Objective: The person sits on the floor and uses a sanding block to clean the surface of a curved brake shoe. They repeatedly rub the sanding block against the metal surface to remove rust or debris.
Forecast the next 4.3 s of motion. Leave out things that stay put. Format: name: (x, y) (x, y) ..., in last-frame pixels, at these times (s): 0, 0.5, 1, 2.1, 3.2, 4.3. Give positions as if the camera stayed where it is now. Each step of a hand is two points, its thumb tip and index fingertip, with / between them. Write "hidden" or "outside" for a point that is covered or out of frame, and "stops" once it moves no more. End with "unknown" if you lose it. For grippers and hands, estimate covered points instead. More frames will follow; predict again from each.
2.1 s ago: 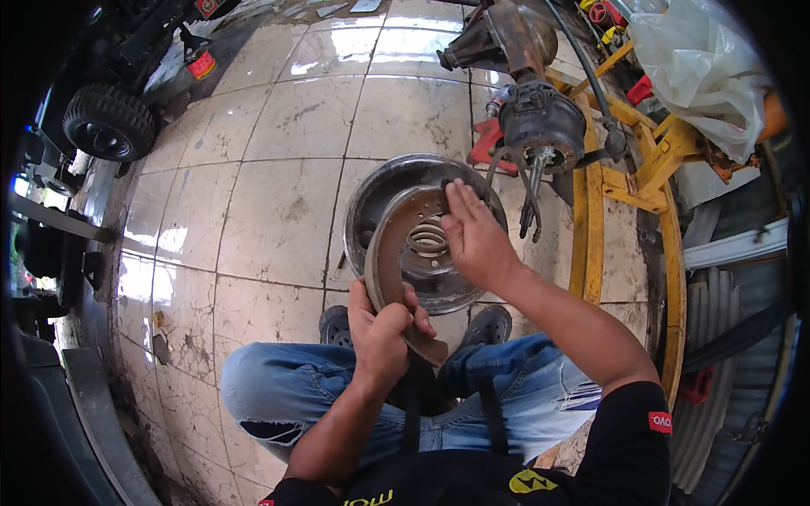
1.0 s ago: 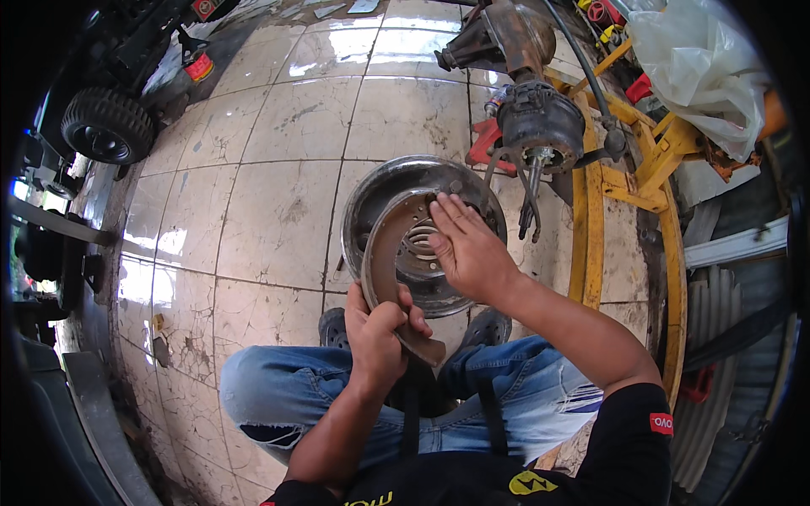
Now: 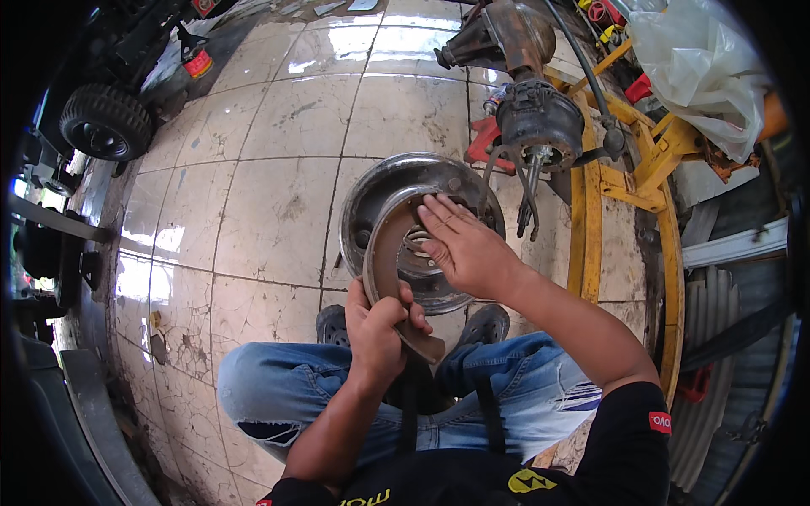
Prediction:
dark sandpaper pad: (424, 207) (415, 216) (413, 223) (413, 230) (419, 259) (423, 262)
left hand: (400, 308)/(395, 280) (402, 306)/(398, 281) (404, 302)/(400, 279) (368, 260)/(400, 256) (371, 259)/(404, 250) (370, 259)/(406, 252)
right hand: (419, 262)/(415, 219) (423, 258)/(417, 220) (423, 264)/(419, 229) (415, 280)/(408, 241) (426, 295)/(397, 266) (423, 307)/(399, 274)

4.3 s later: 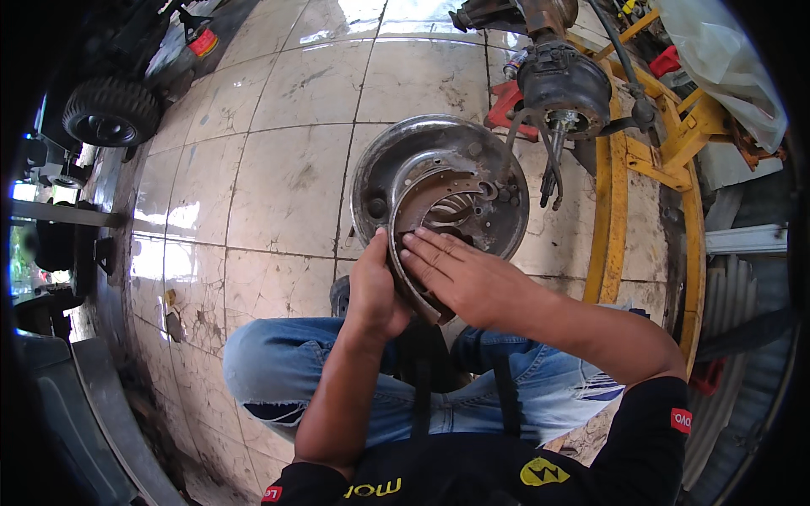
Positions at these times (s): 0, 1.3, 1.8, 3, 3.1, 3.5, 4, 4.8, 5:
dark sandpaper pad: (437, 233) (429, 223) (422, 218) (429, 232) (416, 215) (427, 227) (426, 223) (412, 245) (414, 250)
right hand: (436, 281)/(411, 246) (440, 273)/(411, 240) (440, 270)/(415, 233) (437, 287)/(408, 253) (441, 260)/(415, 228) (440, 279)/(409, 249) (437, 269)/(409, 237) (451, 291)/(418, 262) (450, 294)/(415, 265)

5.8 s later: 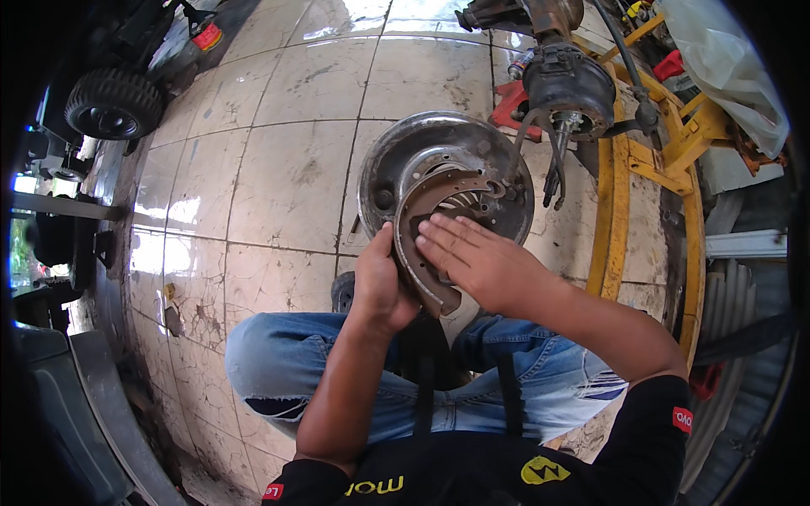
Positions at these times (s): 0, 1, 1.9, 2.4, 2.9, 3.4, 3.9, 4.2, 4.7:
dark sandpaper pad: (421, 224) (436, 255) (430, 246) (425, 241) (429, 245) (426, 239) (433, 245) (420, 236) (428, 243)
right hand: (453, 273)/(424, 239) (468, 310)/(432, 278) (463, 305)/(429, 262) (453, 297)/(423, 253) (461, 305)/(430, 260) (458, 297)/(428, 249) (465, 303)/(432, 258) (456, 298)/(426, 251) (460, 303)/(428, 254)

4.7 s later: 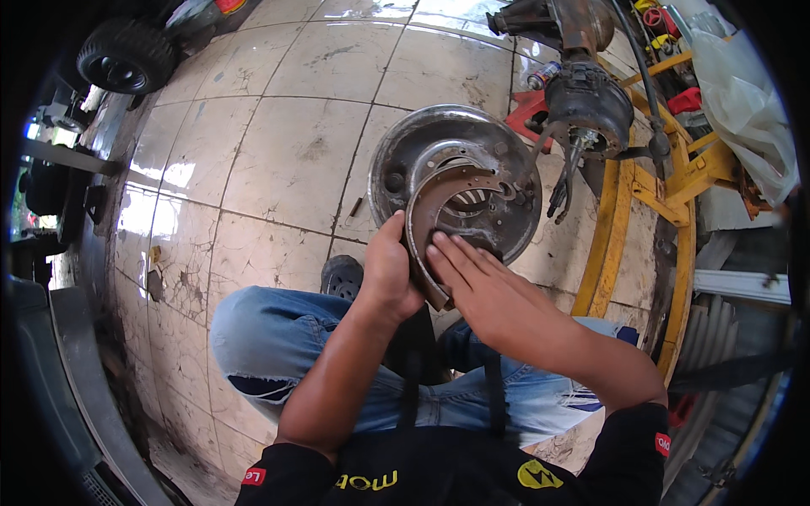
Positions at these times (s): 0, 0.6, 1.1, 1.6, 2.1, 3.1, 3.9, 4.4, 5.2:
dark sandpaper pad: (438, 235) (435, 240) (431, 226) (441, 238) (433, 228) (438, 229) (442, 239) (432, 212) (446, 246)
right hand: (462, 300)/(437, 247) (461, 301)/(436, 250) (457, 287)/(431, 238) (469, 299)/(440, 252) (462, 290)/(436, 240) (463, 292)/(438, 239) (462, 300)/(440, 249) (453, 274)/(434, 224) (471, 312)/(444, 263)

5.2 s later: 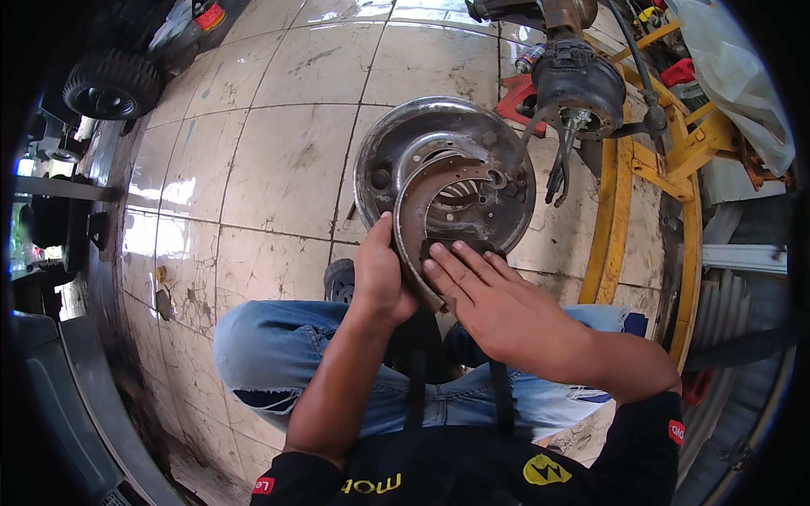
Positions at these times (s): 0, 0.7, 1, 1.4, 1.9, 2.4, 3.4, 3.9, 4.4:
curved rusty brake shoe: (411, 209) (409, 207) (406, 205) (408, 208) (403, 207) (396, 203) (401, 206) (400, 202) (401, 209)
dark sandpaper pad: (435, 244) (446, 243) (442, 237) (442, 245) (460, 212) (407, 238) (406, 242) (403, 228) (407, 242)
right hand: (467, 309)/(434, 262) (470, 311)/(440, 262) (467, 302)/(435, 252) (466, 311)/(435, 263) (482, 268)/(451, 221) (445, 292)/(419, 245) (446, 297)/(412, 252) (439, 285)/(413, 240) (442, 299)/(417, 252)

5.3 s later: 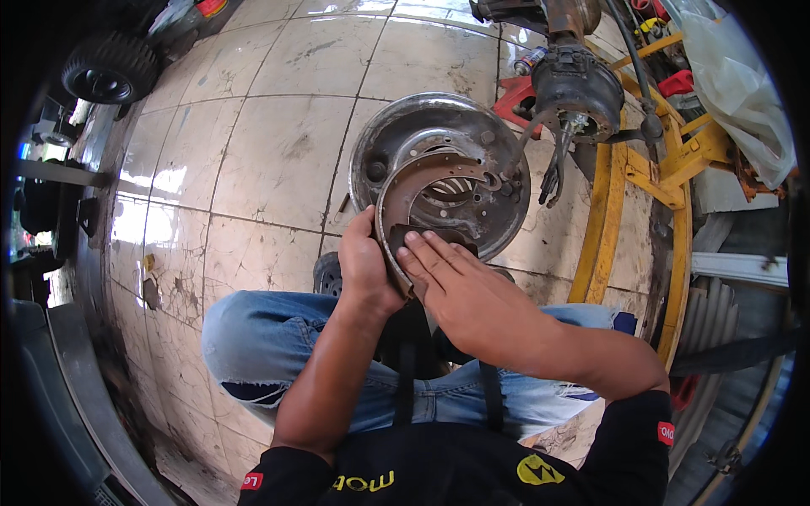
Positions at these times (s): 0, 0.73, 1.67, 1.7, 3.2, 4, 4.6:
dark sandpaper pad: (402, 238) (409, 207) (402, 214) (398, 209) (424, 239) (412, 207) (420, 222)
right hand: (432, 289)/(410, 241) (430, 278)/(409, 229) (435, 281)/(407, 233) (432, 274)/(406, 227) (439, 304)/(420, 255) (429, 270)/(411, 220) (440, 293)/(418, 243)

